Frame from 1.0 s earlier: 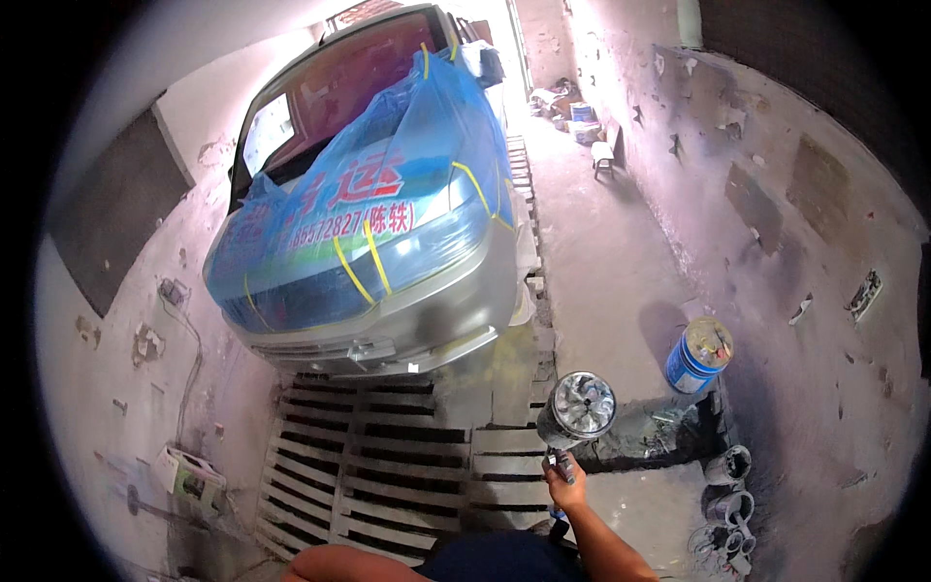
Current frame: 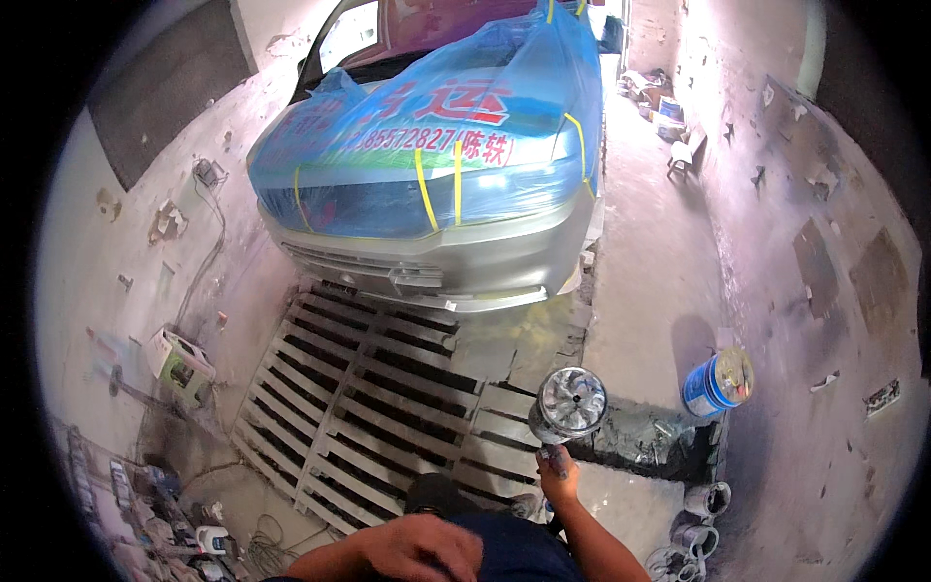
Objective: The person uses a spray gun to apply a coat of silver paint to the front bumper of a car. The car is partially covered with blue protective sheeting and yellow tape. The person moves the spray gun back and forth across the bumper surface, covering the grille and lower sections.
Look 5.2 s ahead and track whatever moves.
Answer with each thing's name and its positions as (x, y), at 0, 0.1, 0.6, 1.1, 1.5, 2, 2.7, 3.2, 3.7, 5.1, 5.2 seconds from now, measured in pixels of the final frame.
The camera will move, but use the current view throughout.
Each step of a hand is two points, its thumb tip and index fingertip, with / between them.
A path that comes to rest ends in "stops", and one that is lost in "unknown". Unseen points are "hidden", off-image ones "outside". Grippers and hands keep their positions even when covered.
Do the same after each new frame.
spray gun with silver paint cup: (567, 413) (568, 412) (536, 407) (491, 406) (557, 402) (583, 403) (561, 391) (521, 361) (519, 350) (611, 382) (602, 390)
left hand: (443, 578)/(475, 572) (447, 517)/(462, 517) (402, 440)/(398, 444) (351, 444)/(345, 448) (371, 441)/(368, 445) (379, 441)/(378, 443) (388, 436)/(385, 438) (515, 436)/(503, 427) (511, 429)/(502, 428) (387, 445)/(381, 447) (376, 456)/(368, 459)
right hand: (539, 456)/(547, 451) (537, 454)/(544, 449) (500, 444)/(509, 440) (461, 428)/(466, 423) (497, 420)/(503, 420) (525, 426)/(532, 427) (526, 428)/(538, 424) (503, 419)/(528, 400) (512, 410)/(529, 396) (556, 421)/(563, 417) (548, 426)/(555, 422)

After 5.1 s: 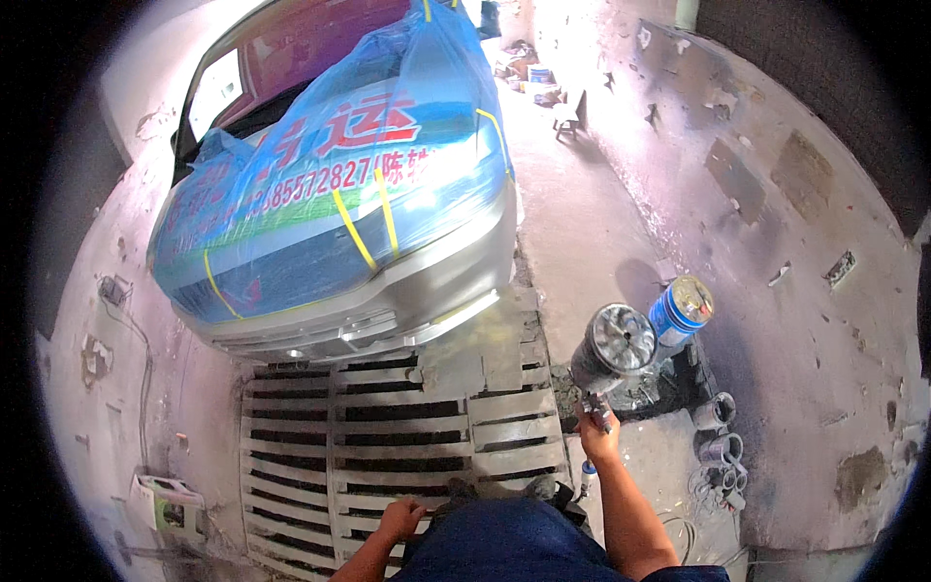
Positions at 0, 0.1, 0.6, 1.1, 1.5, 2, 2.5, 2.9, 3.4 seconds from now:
spray gun with silver paint cup: (612, 355) (606, 365) (511, 424) (602, 377) (584, 398) (599, 401) (629, 397) (636, 379) (625, 337)
left hand: (425, 508)/(418, 512) (415, 522)/(409, 527) (408, 563)/(406, 555) (408, 564)/(403, 565) (399, 534)/(399, 540) (404, 556)/(395, 554) (413, 531)/(414, 535) (417, 506)/(417, 512) (446, 435)/(446, 439)
right hand: (579, 411)/(582, 404) (573, 419)/(577, 412) (526, 459)/(527, 442) (571, 432)/(578, 424) (567, 449)/(572, 437) (580, 447)/(584, 439) (599, 440)/(602, 435) (603, 415)/(606, 412) (619, 370)/(620, 370)

